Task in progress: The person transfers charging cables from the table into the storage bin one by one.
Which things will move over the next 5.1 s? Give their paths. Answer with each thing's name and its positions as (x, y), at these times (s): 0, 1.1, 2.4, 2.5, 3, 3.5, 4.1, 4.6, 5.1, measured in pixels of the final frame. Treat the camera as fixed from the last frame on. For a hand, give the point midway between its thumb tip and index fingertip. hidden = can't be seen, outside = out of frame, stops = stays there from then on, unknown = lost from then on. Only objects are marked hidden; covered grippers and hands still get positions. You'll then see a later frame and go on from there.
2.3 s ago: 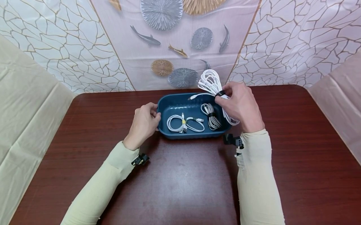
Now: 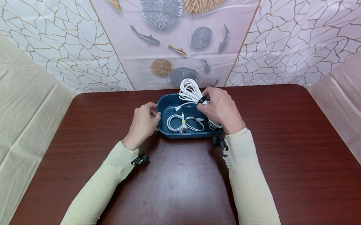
large white cable coil with black strap: (201, 101) (194, 104) (187, 109) (187, 109) (188, 110) (188, 112) (187, 114) stops
right hand: (205, 101) (197, 105) (190, 109) (189, 110) (190, 111) (191, 112) (191, 115) stops

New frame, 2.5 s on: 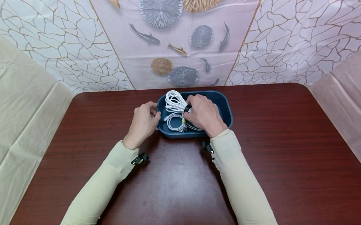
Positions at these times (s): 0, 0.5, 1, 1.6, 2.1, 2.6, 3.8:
right hand: (189, 109) (190, 111) (191, 112) (191, 114) stops

